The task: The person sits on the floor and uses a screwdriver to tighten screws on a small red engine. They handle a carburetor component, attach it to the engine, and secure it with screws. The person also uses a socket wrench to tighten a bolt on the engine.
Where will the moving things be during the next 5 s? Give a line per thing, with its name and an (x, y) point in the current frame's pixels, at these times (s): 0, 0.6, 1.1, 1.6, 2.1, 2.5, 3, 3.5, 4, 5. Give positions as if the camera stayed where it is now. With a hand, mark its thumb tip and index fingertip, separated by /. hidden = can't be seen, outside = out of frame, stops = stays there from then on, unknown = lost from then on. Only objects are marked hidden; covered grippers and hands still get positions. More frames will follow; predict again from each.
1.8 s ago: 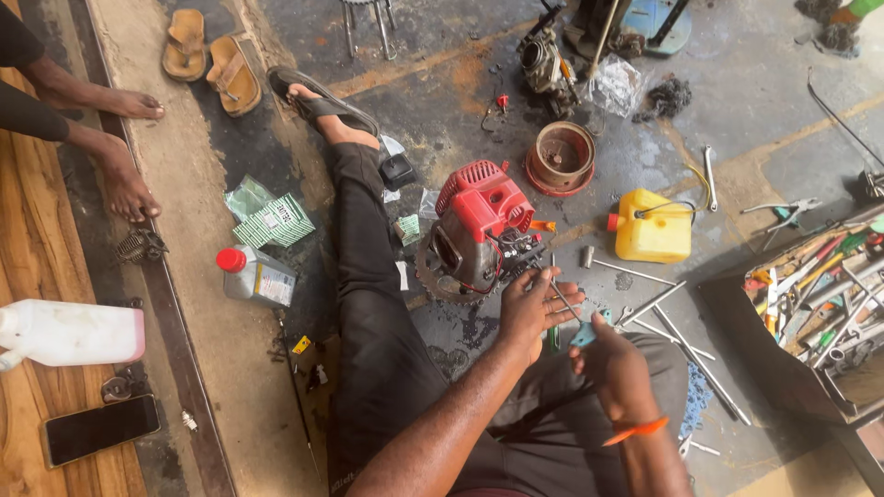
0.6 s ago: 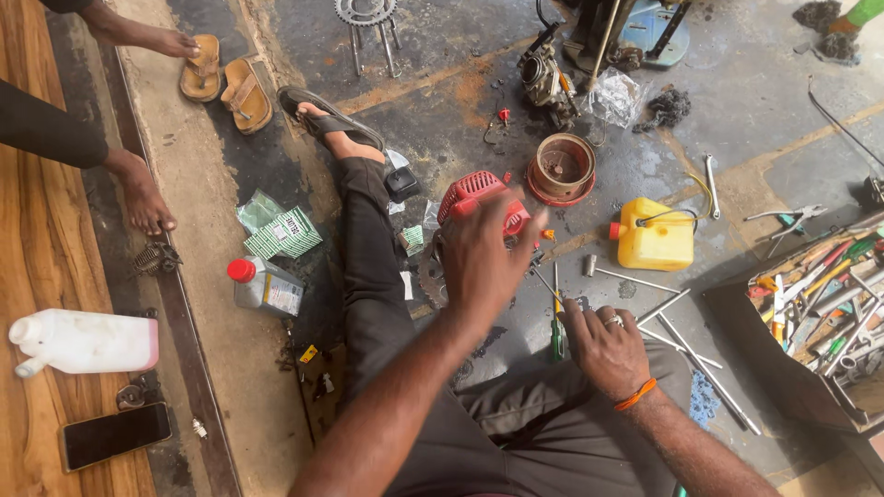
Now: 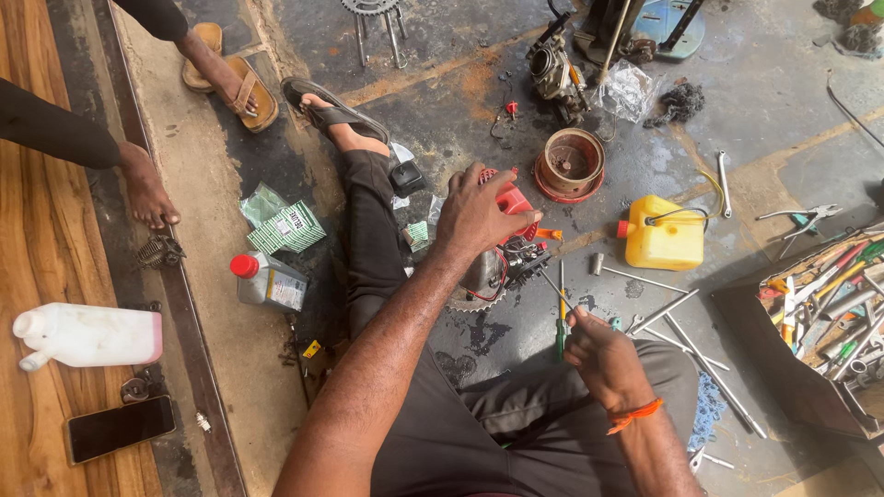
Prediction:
teal T-handle screwdriver: (568, 306) (558, 326) (561, 324) (560, 329) (552, 320) (561, 327) (560, 331) (560, 334) (572, 314) (572, 314)
right hand: (582, 310)/(572, 326) (554, 331)/(561, 322) (559, 327)/(555, 338) (569, 329)/(547, 340) (559, 346)/(564, 330) (558, 335)/(567, 343) (570, 334)/(562, 354) (565, 338)/(554, 353) (570, 322)/(577, 316) (567, 318)/(573, 325)

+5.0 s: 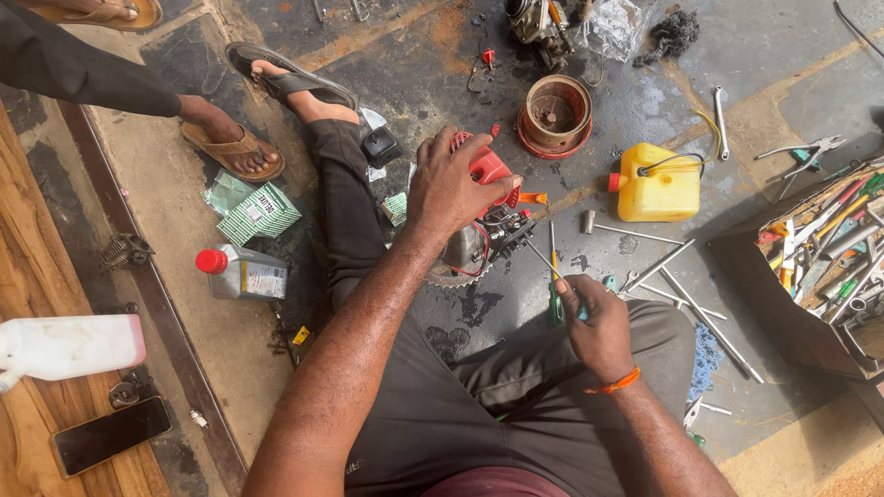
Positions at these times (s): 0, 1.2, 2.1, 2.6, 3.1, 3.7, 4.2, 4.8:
small red engine: (472, 211) (465, 210) (465, 208) (463, 210) (454, 220) (454, 220) (454, 220) (526, 224)
teal T-handle screwdriver: (562, 282) (541, 281) (549, 289) (549, 291) (573, 261) (601, 288) stops
left hand: (519, 188)/(487, 141) (521, 184)/(489, 135) (524, 186)/(490, 137) (522, 187)/(489, 138) (473, 175)/(428, 141) (376, 366)/(311, 354) (414, 258)/(386, 234) (458, 194)/(470, 189)
right hand: (557, 286)/(564, 292) (545, 298)/(553, 285) (549, 292)/(542, 314) (553, 293)/(544, 311) (551, 282)/(583, 274) (631, 351)/(684, 330) (561, 232)/(546, 211) (519, 269)/(530, 257)

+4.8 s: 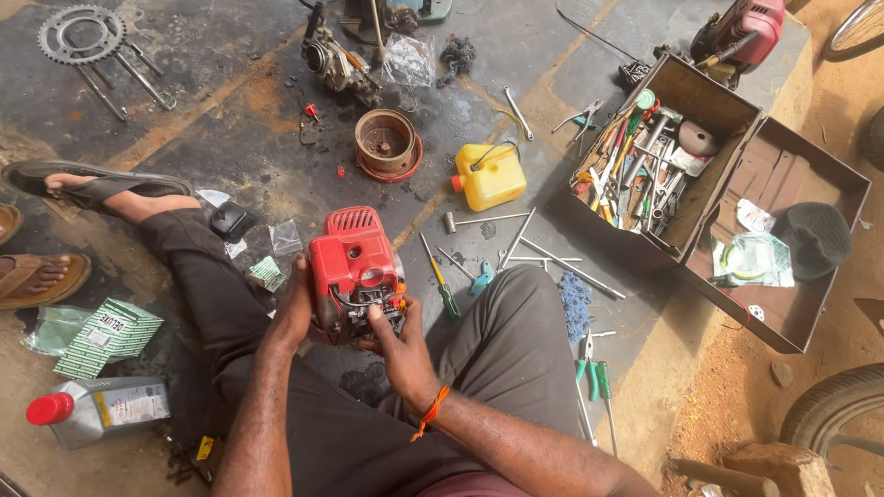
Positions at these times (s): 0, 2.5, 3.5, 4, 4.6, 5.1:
small red engine: (355, 273) (338, 298) stops
small black spark plug cap: hidden (638, 301) (422, 430) (429, 434) (500, 374) (527, 342)
left hand: (295, 260)/(314, 248) (299, 432)/(232, 416) (405, 446)/(410, 425) (411, 453)/(415, 436) (387, 426)/(389, 439) (284, 442)/(216, 447)
right hand: (376, 311)/(388, 294) (654, 300)/(634, 294) (431, 459)/(422, 417) (453, 449)/(443, 433) (500, 387)/(500, 370) (583, 309)/(578, 315)

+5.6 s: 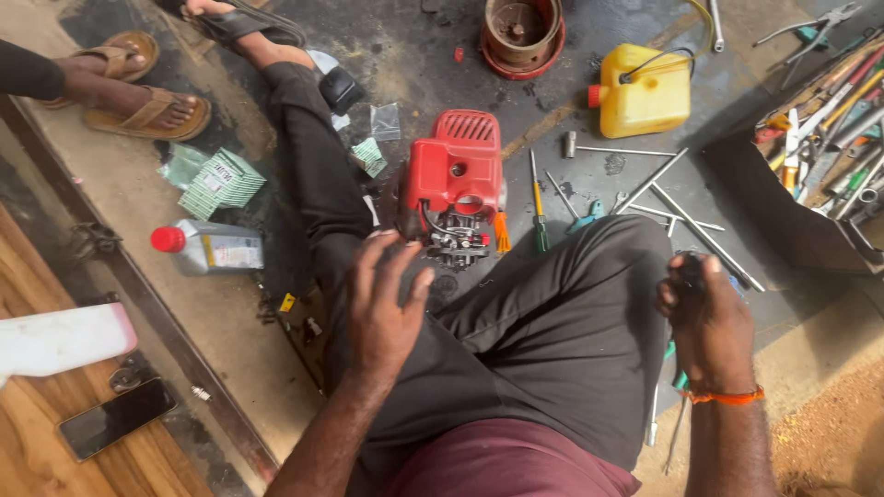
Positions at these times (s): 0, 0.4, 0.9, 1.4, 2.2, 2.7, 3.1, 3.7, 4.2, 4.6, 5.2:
small black spark plug cap: (688, 273) (521, 251) (501, 245) (486, 246) (479, 250) (481, 251) (509, 257) (501, 262) (495, 266) (516, 254) (509, 258)
left hand: (429, 273)/(412, 247) (437, 249)/(451, 226) (449, 250)/(469, 232) (443, 251)/(461, 225) (454, 262)/(463, 237) (452, 258)/(465, 236) (451, 251)/(460, 231) (451, 247)/(454, 233) (458, 247)/(452, 234) (457, 249)/(455, 234) (460, 256)/(455, 240)
right hand: (713, 263)/(683, 271) (516, 265)/(508, 248) (496, 254)/(495, 241) (486, 253)/(483, 236) (481, 254)/(483, 238) (486, 259)/(485, 246) (482, 257)/(493, 245) (475, 265)/(476, 242) (480, 258)/(479, 236) (482, 255)/(485, 239) (474, 255)/(481, 245)

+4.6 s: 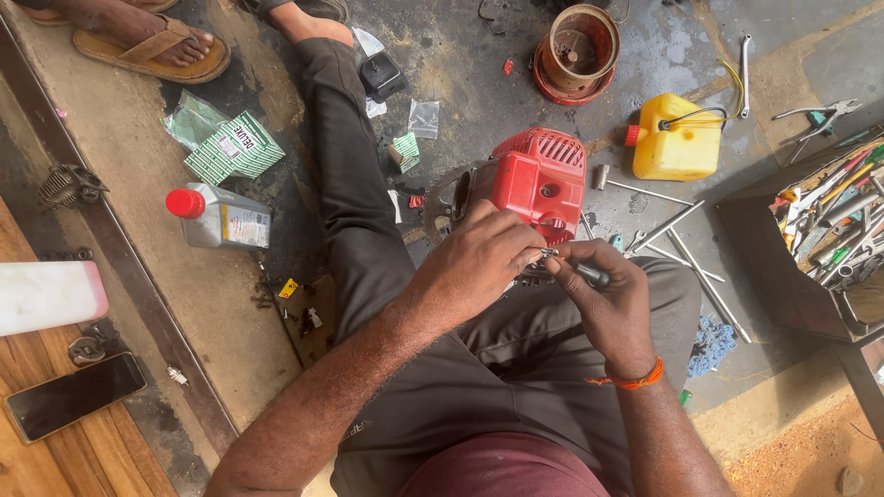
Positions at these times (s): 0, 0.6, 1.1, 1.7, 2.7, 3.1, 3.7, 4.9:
small black spark plug cap: (588, 272) (583, 275) (581, 263) (561, 250) (551, 261) (548, 263) (553, 258) hidden
left hand: (536, 260)/(536, 244) (537, 268)/(535, 250) (533, 266)/(545, 246) (538, 263)/(540, 246) (538, 273)/(542, 251) (540, 278)/(541, 251) (536, 269)/(541, 243) (520, 262)/(537, 244)
right hand: (551, 268)/(555, 252) (545, 267)/(552, 257) (592, 266)/(579, 261) (580, 249)/(554, 256) (561, 255)/(561, 256) (560, 256)/(557, 257) (568, 251)/(559, 264) (554, 251)/(556, 259)

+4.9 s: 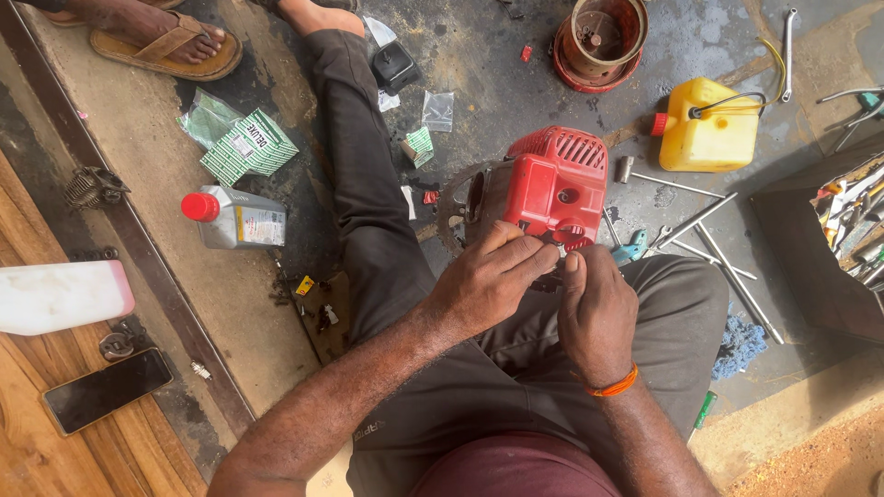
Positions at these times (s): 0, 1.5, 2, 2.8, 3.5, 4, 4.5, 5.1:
small black spark plug cap: hidden hidden (574, 269) (585, 231) (575, 249) hidden hidden hidden
left hand: (537, 270)/(555, 252) (533, 265)/(552, 247) (539, 270)/(550, 252) (535, 229)/(538, 234) (538, 262)/(544, 242) (529, 258)/(544, 244) stops
right hand: (572, 259)/(574, 266) (593, 249)/(571, 260) (614, 252)/(566, 262) (617, 235)/(579, 230) (602, 246)/(571, 258) (598, 249)/(575, 263) (588, 249)/(568, 259) (576, 249)/(564, 255)

